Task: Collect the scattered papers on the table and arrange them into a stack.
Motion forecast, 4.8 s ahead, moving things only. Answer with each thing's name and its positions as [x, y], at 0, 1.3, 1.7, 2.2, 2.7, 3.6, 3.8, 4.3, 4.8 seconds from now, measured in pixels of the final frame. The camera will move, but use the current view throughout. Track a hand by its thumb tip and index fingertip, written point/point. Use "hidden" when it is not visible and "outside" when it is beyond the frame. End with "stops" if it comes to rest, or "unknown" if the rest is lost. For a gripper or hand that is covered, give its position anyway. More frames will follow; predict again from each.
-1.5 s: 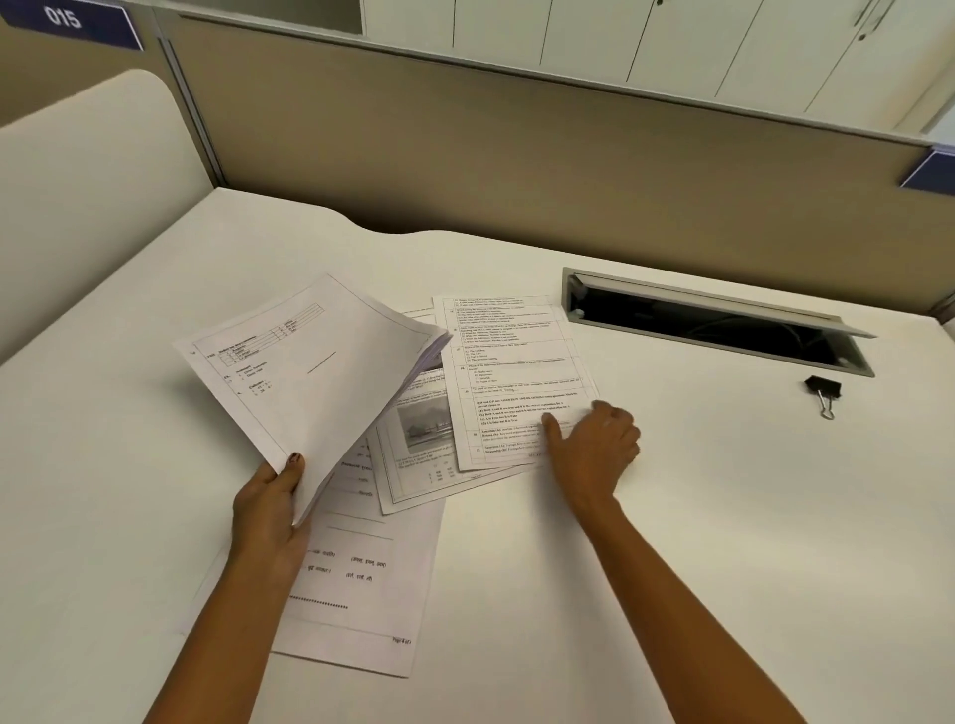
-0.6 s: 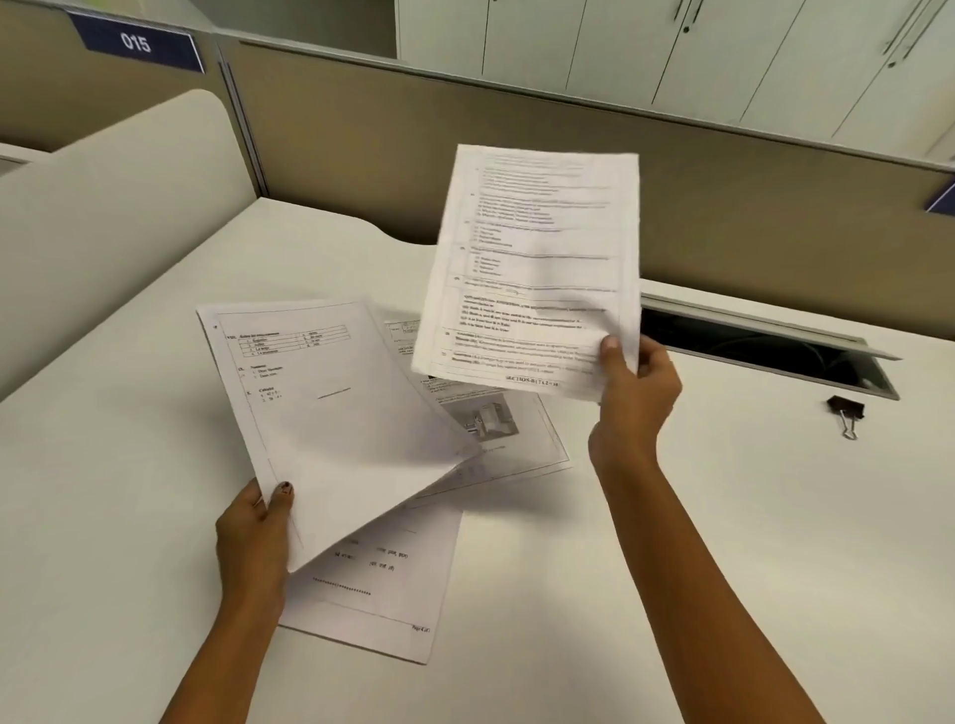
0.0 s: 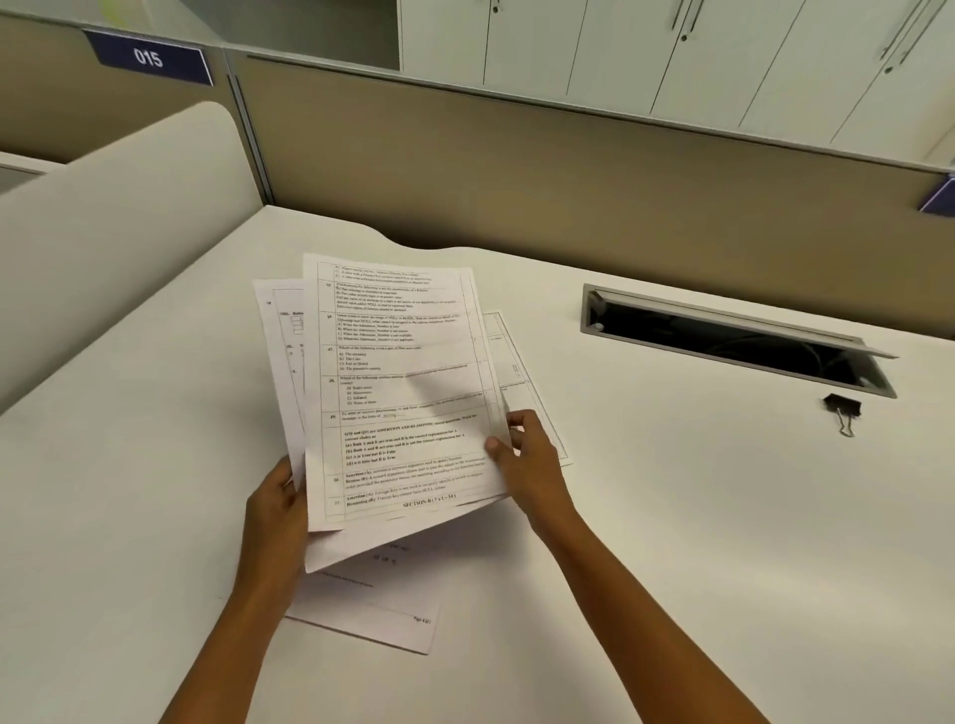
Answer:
stack of printed papers: [293, 391] [325, 459] [352, 497] [373, 488] [306, 470] [428, 491] [444, 507] [455, 482] [476, 435]
sheet with text questions: [400, 391] [324, 448] [344, 489] hidden hidden hidden hidden hidden hidden
sheet with two photos: [519, 381] [519, 365] [440, 381] [380, 476] [317, 457] [433, 485] [447, 500] [457, 473] [481, 438]
left hand: [329, 462]/[335, 445] [255, 510]/[235, 470] [287, 516]/[277, 486] [301, 522]/[287, 499] [252, 530]/[235, 506] [345, 514]/[338, 481] [368, 527]/[344, 495] [390, 501]/[371, 477] [381, 421]/[328, 393]
right hand: [490, 439]/[497, 422] [602, 410]/[609, 415] [526, 456]/[528, 452] [471, 505]/[475, 492] [481, 501]/[470, 467] [491, 514]/[507, 499] [495, 529]/[527, 514] [521, 500]/[530, 489] [549, 457]/[622, 447]

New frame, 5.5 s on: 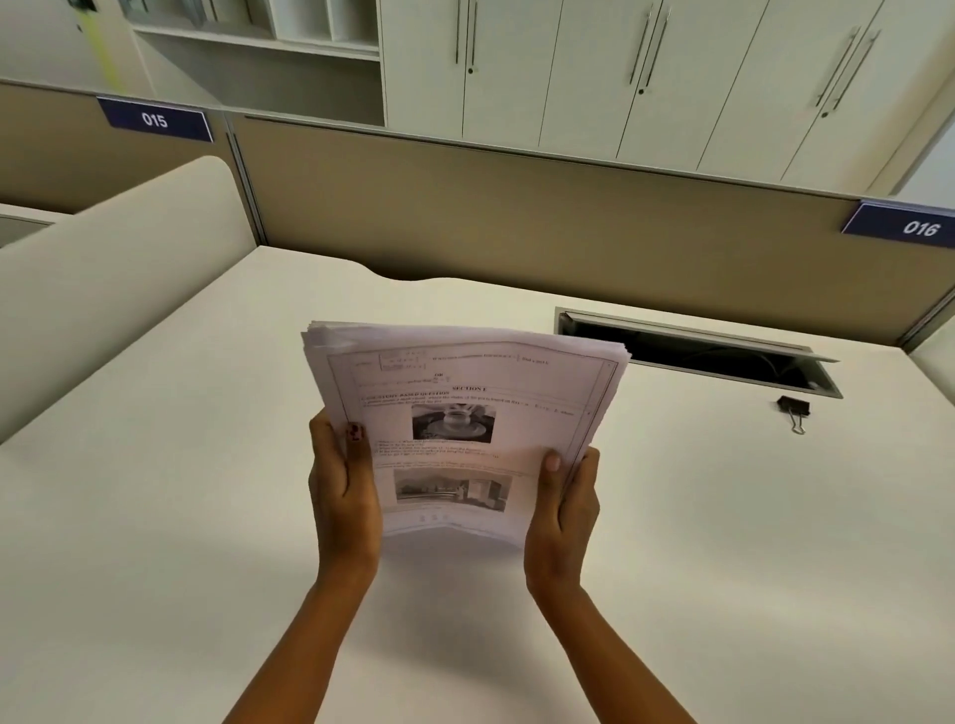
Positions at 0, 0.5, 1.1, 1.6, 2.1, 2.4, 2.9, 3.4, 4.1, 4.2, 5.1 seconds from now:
stack of printed papers: [458, 436] [464, 426] [515, 390] [524, 446] [522, 450] [514, 463] [512, 473] [514, 462] [522, 452] [522, 457] [547, 435]
sheet with two photos: [458, 439] [464, 426] [515, 390] [524, 449] [522, 453] [514, 466] [512, 476] [514, 462] [522, 452] [522, 457] [547, 438]
left hand: [360, 432]/[358, 409] [390, 446]/[384, 421] [435, 444]/[421, 407] [385, 448]/[389, 432] [384, 439]/[386, 431] [376, 432]/[387, 421] [379, 444]/[385, 437] [383, 454]/[388, 456] [439, 312]/[452, 325] [477, 307]/[479, 327] [448, 407]/[452, 409]
right hand: [554, 457]/[552, 445] [548, 461]/[554, 459] [591, 457]/[595, 436] [603, 477]/[627, 457] [628, 470]/[654, 446] [648, 489]/[637, 481] [639, 502]/[628, 499] [626, 515]/[626, 503] [603, 458]/[602, 389] [584, 449]/[591, 407] [640, 461]/[650, 435]

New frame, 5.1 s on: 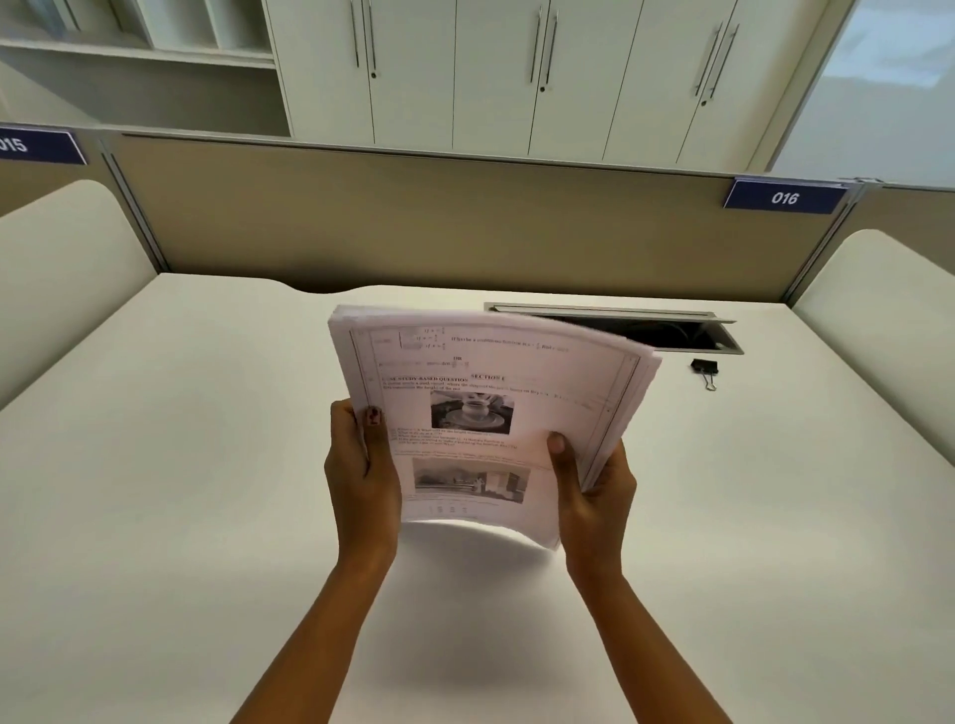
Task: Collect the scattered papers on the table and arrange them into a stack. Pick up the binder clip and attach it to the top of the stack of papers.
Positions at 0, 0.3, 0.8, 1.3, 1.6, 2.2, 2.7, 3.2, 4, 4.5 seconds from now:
stack of printed papers: [477, 425] [480, 430] [482, 426] [481, 414] [483, 400] [481, 425] [483, 460] [477, 510] stops
sheet with two photos: [477, 428] [480, 433] [482, 429] [481, 414] [483, 403] [481, 428] [483, 460] [477, 510] stops
left hand: [376, 413]/[383, 415] [385, 441]/[393, 433] [407, 463]/[402, 459] [405, 498]/[403, 486] [403, 464]/[396, 456] [398, 465]/[399, 454] [401, 466]/[406, 463] [406, 506]/[410, 507] [533, 467]/[502, 417] [650, 471]/[625, 431]
right hand: [562, 436]/[573, 411] [572, 464]/[561, 449] [557, 486]/[548, 465] [556, 507]/[547, 483] [551, 490]/[549, 465] [551, 492]/[550, 469] [562, 508]/[559, 487] [562, 547]/[571, 507] [609, 490]/[625, 470] [708, 412]/[725, 394]

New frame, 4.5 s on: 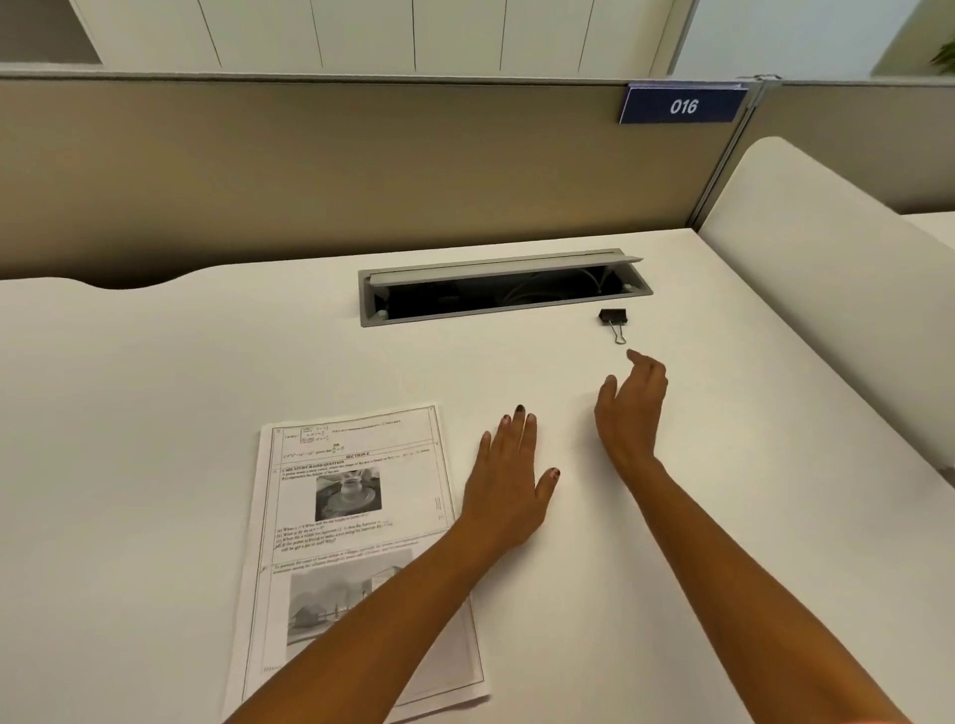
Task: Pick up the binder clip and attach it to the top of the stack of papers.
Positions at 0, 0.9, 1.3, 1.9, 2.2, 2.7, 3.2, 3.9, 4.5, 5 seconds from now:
black binder clip: [613, 318] [607, 318] [522, 416] [427, 532] [339, 606] [276, 612] [280, 643] [261, 617] [278, 472] [295, 433]
left hand: [554, 468]/[527, 417] [546, 469]/[534, 427] [477, 446]/[490, 436] [389, 560]/[385, 539] [308, 554]/[313, 548] [245, 583]/[243, 588] [268, 577]/[279, 566] [288, 600]/[261, 569] [265, 508]/[246, 469] [292, 472]/[264, 438]
right hand: [616, 379]/[632, 354] [606, 324]/[606, 313] [523, 400]/[525, 390] [432, 495]/[425, 475] [366, 566]/[335, 545] [344, 584]/[362, 558] [352, 596]/[333, 591] [306, 593]/[327, 526] [300, 488]/[324, 448] [301, 452]/[324, 414]

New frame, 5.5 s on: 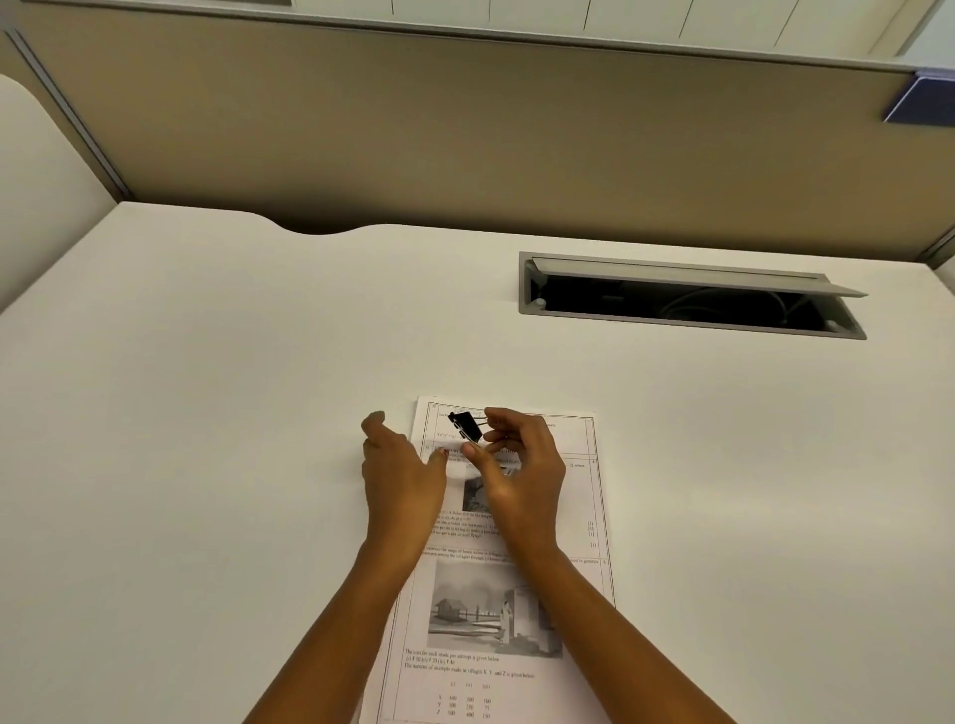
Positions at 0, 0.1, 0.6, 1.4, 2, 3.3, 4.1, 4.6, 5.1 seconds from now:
stack of printed papers: [492, 560] [495, 560] [495, 556] [495, 553] [498, 550] [503, 539] [512, 451] [502, 381] [452, 277]
sheet with two photos: [492, 560] [495, 560] [495, 556] [495, 553] [498, 550] [503, 539] [512, 451] [502, 381] [452, 277]
black binder clip: [466, 425] [465, 425] [470, 424] [475, 405] [457, 389] [411, 380] [378, 298] [408, 213] [398, 154]
left hand: [445, 447]/[384, 413] [435, 441]/[385, 423] [431, 435]/[417, 426] [430, 435]/[421, 420] [430, 440]/[423, 424] [403, 433]/[403, 414] [343, 387]/[349, 363] [395, 474]/[406, 457] [371, 312]/[367, 307]
right hand: [465, 441]/[489, 411] [465, 442]/[489, 413] [470, 441]/[496, 411] [491, 418]/[503, 393] [482, 381]/[476, 366] [579, 451]/[611, 425] [644, 473]/[652, 472] [589, 481]/[578, 470] [529, 336]/[538, 301]

